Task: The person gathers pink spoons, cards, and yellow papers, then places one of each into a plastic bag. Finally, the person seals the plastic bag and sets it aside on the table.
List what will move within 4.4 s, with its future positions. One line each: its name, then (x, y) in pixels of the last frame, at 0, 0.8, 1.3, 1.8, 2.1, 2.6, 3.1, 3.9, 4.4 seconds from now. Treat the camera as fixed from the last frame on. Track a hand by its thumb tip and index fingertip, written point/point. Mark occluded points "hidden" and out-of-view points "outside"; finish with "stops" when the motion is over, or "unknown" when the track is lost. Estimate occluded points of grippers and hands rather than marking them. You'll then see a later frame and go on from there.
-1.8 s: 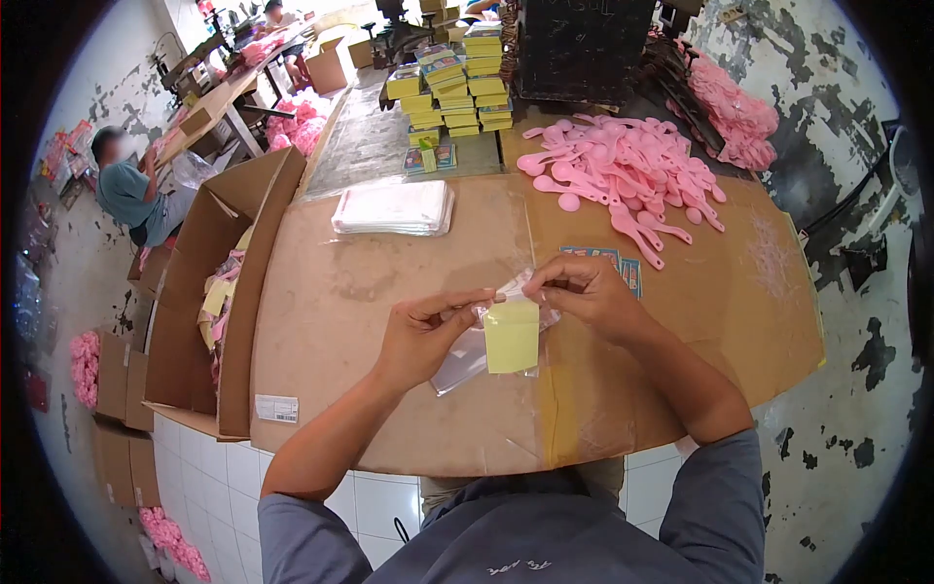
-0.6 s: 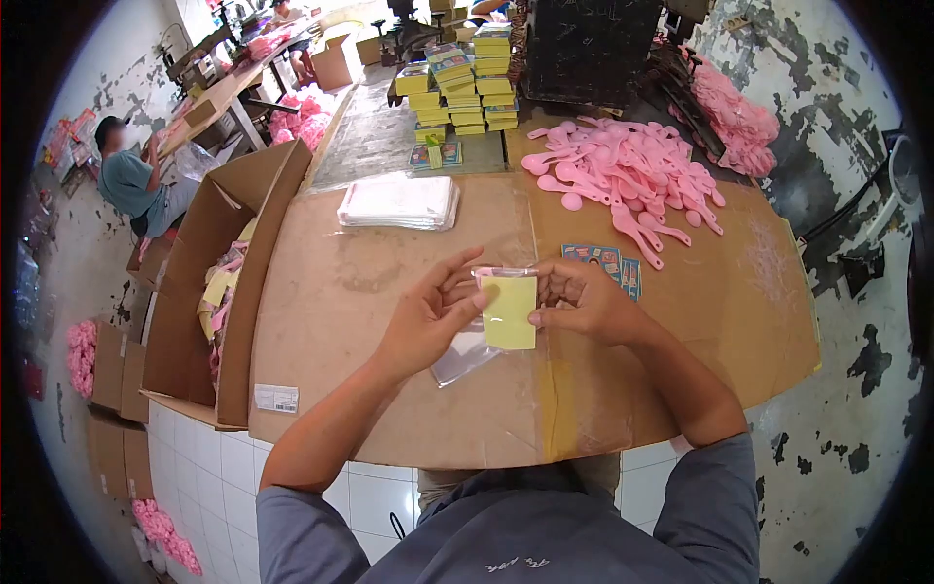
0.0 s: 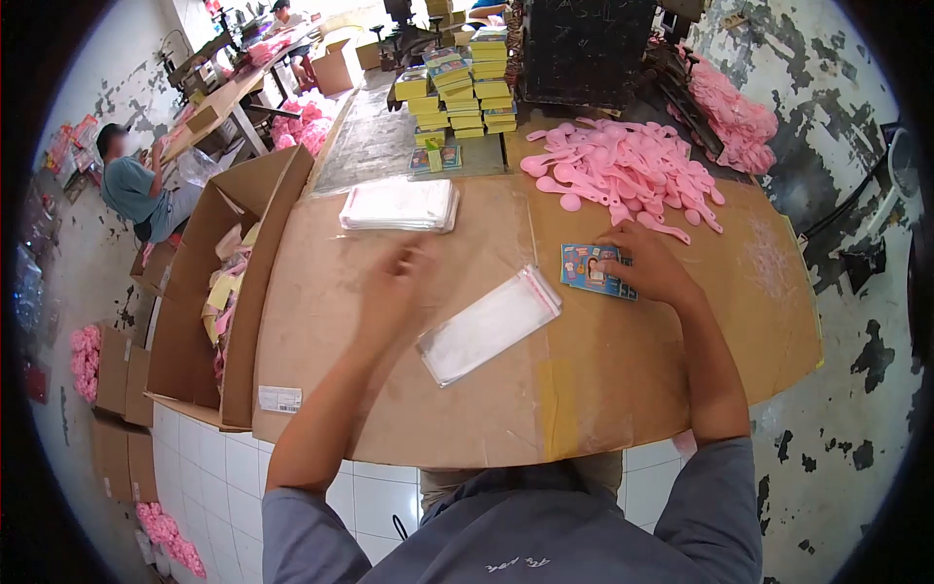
clear plastic bag: (489, 324) (480, 288) (495, 329) (500, 330) (490, 332) (483, 334) (493, 356) (532, 353) (508, 345)
blue printed card with yellow back: (590, 267) (534, 326) (556, 272) (522, 305) (490, 331) (487, 327) (496, 357) (534, 354) (511, 359)
pink plastic spoon: (637, 238) (637, 238) (637, 238) (637, 238) (637, 238) (588, 246) (548, 313) (528, 363) hidden
left hand: (421, 260)/(423, 249) (457, 276)/(456, 255) (495, 308)/(489, 277) (505, 320)/(502, 284) (497, 309)/(497, 283) (497, 307)/(498, 285) (506, 331)/(511, 318) (503, 338)/(517, 291) (510, 340)/(517, 302)
right hand: (604, 268)/(603, 246) (550, 311)/(544, 301) (569, 265)/(566, 246) (545, 287)/(541, 271) (565, 282)/(564, 271) (599, 259)/(597, 246) (558, 317)/(541, 297) (547, 326)/(532, 317) (516, 318)/(513, 301)

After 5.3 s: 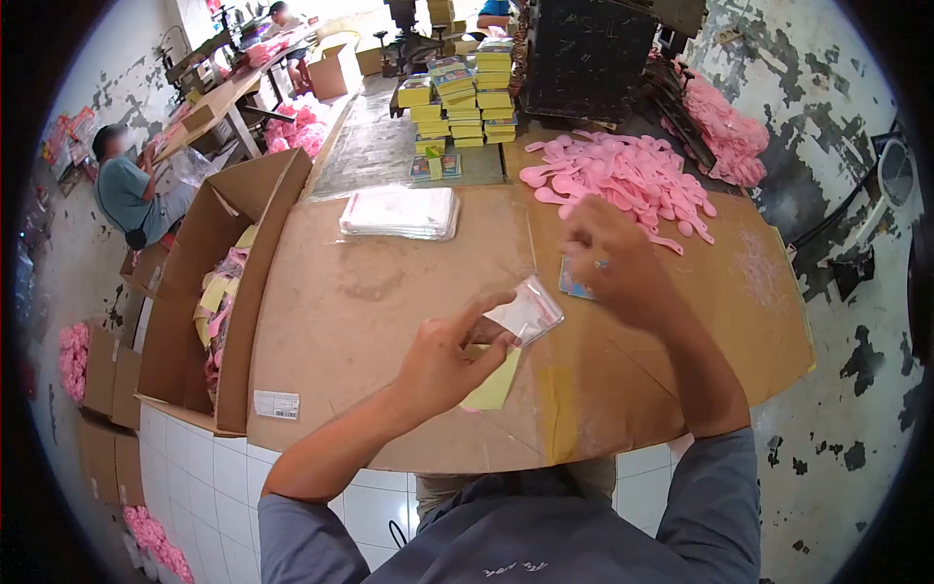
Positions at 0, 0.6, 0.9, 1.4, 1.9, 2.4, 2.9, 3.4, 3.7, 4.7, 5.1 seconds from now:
clear plastic bag: (492, 372) (494, 343) (504, 341) (505, 333) (514, 335) (511, 334) (511, 314) (234, 265) hidden hidden hidden
blue printed card with yellow back: (492, 377) (494, 350) (504, 345) (505, 336) (514, 336) (511, 334) (512, 312) (234, 265) hidden hidden hidden
pink plastic spoon: hidden (492, 362) (504, 357) (502, 347) (517, 346) (512, 348) (516, 328) hidden hidden hidden hidden
blue printed card with yellow back: (594, 268) (594, 268) (594, 268) (594, 268) (594, 268) (594, 268) (594, 268) (592, 278) (595, 264) (556, 284) (559, 283)
left hand: (504, 342)/(504, 301) (495, 308)/(506, 295) (494, 308)/(508, 298) (486, 306)/(492, 294) (477, 313)/(491, 298) (482, 307)/(487, 296) (489, 322)/(489, 309) (452, 283)/(450, 264) (491, 315)/(483, 303) (494, 308)/(485, 273) (501, 317)/(489, 277)
right hand: (569, 259)/(574, 254) (742, 254)/(736, 227) (565, 309)/(556, 284) (533, 299)/(523, 294) (546, 302)/(535, 299) (540, 312)/(527, 291) (545, 310)/(531, 279) (612, 275)/(611, 258) (611, 267)/(612, 255) (569, 280)/(565, 265) (573, 279)/(568, 262)

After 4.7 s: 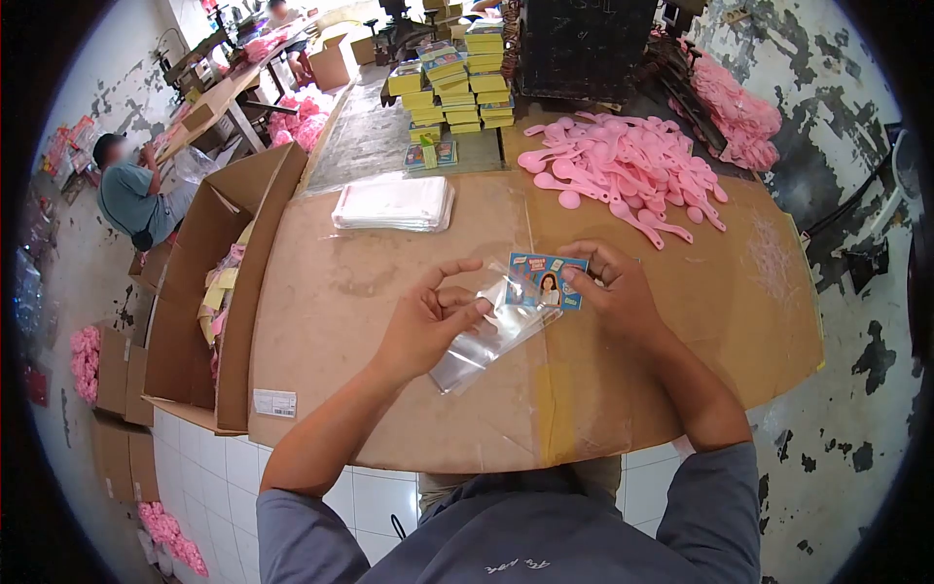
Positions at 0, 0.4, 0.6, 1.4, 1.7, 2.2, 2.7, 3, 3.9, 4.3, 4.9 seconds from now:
clear plastic bag: (489, 324) (492, 333) (492, 335) (484, 343) (480, 342) (486, 363) (487, 371) (539, 361) (496, 363) (503, 367) (495, 344)
blue printed card with yellow back: (547, 282) (550, 281) (544, 288) (485, 338) (484, 333) (489, 360) (495, 372) (541, 363) (499, 374) (505, 372) (501, 349)
pink plastic spoon: (636, 223) (636, 223) (636, 223) (636, 223) (613, 231) (539, 315) (486, 369) (526, 383) hidden hidden (489, 371)
left hand: (484, 305)/(476, 267) (492, 315)/(481, 271) (494, 316)/(482, 271) (492, 317)/(493, 288) (490, 308)/(491, 282) (500, 327)/(505, 315) (503, 331)/(514, 314) (499, 335)/(509, 292) (485, 328)/(488, 296) (492, 330)/(496, 291) (480, 308)/(475, 267)
right hand: (566, 274)/(561, 257) (570, 273)/(564, 255) (566, 279)/(559, 262) (632, 239)/(633, 229) (637, 235)/(632, 224) (573, 294)/(556, 284) (541, 333)/(516, 304) (554, 311)/(536, 302) (502, 316)/(498, 298) (558, 258)/(556, 241) (760, 231)/(763, 209)

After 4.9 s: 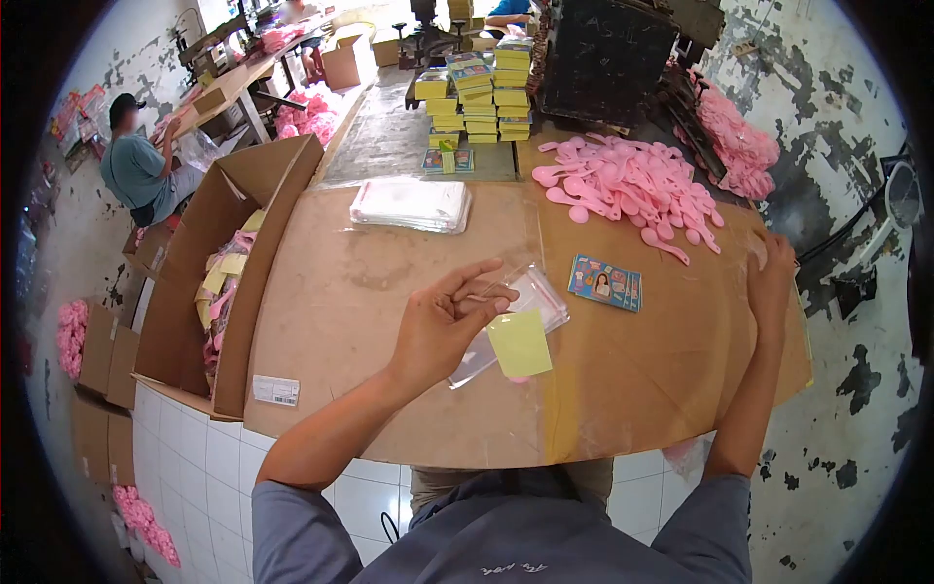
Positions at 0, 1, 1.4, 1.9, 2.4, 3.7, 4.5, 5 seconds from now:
clear plastic bag: (517, 337) (532, 334) (532, 339) (529, 330) (382, 185) hidden hidden hidden
blue printed card with yellow back: (520, 343) (533, 334) (533, 338) (531, 327) (376, 183) hidden hidden hidden
pink plastic spoon: (517, 358) (527, 356) (526, 357) (526, 349) (397, 190) hidden hidden hidden
clear plastic bag: hidden hidden hidden hidden (500, 327) (502, 301) (514, 330) (515, 327)
blue printed card with yellow back: (598, 280) (598, 280) (598, 280) (598, 280) (598, 280) (552, 311) (539, 307) (526, 317)
left hand: (502, 304)/(498, 266) (506, 308)/(511, 294) (498, 308)/(510, 297) (498, 304)/(507, 288) (340, 211)/(348, 192) (481, 277)/(476, 260) (519, 319)/(516, 285) (515, 313)/(515, 286)
right hand: (754, 252)/(757, 232) (558, 301)/(545, 295) (561, 304)/(548, 299) (554, 325)/(541, 292) (616, 269)/(610, 240) (571, 313)/(562, 295) (564, 303)/(558, 286) (571, 318)/(559, 295)

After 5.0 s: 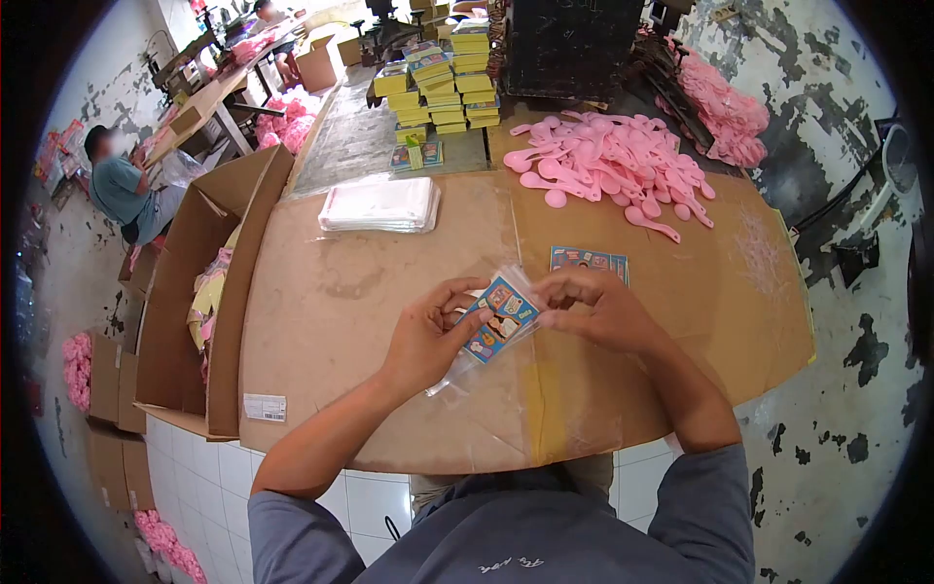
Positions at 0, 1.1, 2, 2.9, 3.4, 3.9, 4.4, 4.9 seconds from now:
clear plastic bag: (486, 330) (472, 330) (466, 337) (468, 348) (475, 354) (478, 359) (470, 366) (514, 360)
blue printed card with yellow back: (496, 318) (485, 319) (478, 323) (477, 333) (484, 343) (480, 358) (479, 368) (512, 366)
pink plastic spoon: (651, 223) (680, 249) (752, 250) (526, 289) (539, 291) (507, 320) (460, 369) (492, 387)
left hand: (486, 315)/(485, 285) (474, 313)/(472, 277) (476, 313)/(480, 287) (480, 326)/(489, 304) (486, 334)/(495, 311) (490, 333)/(497, 317) (487, 329)/(496, 317) (484, 341)/(499, 301)
right hand: (546, 315)/(532, 291) (699, 258)/(693, 252) (757, 244)/(759, 235) (558, 268)/(552, 262) (570, 272)/(566, 263) (539, 295)/(522, 259) (524, 326)/(486, 290) (536, 327)/(523, 321)

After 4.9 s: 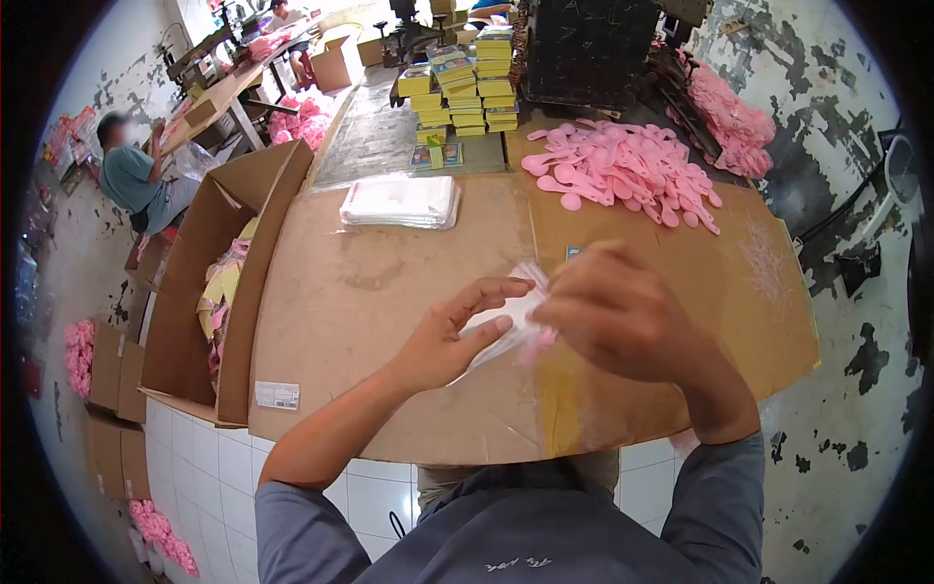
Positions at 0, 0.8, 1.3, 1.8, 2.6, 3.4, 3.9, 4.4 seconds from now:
clear plastic bag: (541, 340) (512, 338) (514, 360) (512, 336) (516, 326) (524, 337) (518, 309) hidden
blue printed card with yellow back: (543, 342) (513, 354) (514, 368) (514, 342) (518, 329) (524, 335) (518, 309) hidden
pink plastic spoon: (539, 346) hidden hidden hidden hidden (518, 355) (516, 325) hidden
left hand: (507, 329)/(521, 292) (502, 316)/(509, 284) (509, 333)/(511, 290) (495, 302)/(499, 279) (492, 298)/(502, 288) (492, 301)/(503, 294) (500, 302)/(503, 283) (364, 227)/(374, 213)
right hand: (561, 311)/(550, 304) (532, 298)/(529, 278) (559, 252)/(562, 236) (763, 243)/(762, 224) (538, 298)/(527, 288) (550, 299)/(539, 293) (548, 320)/(534, 296) (614, 254)/(612, 232)

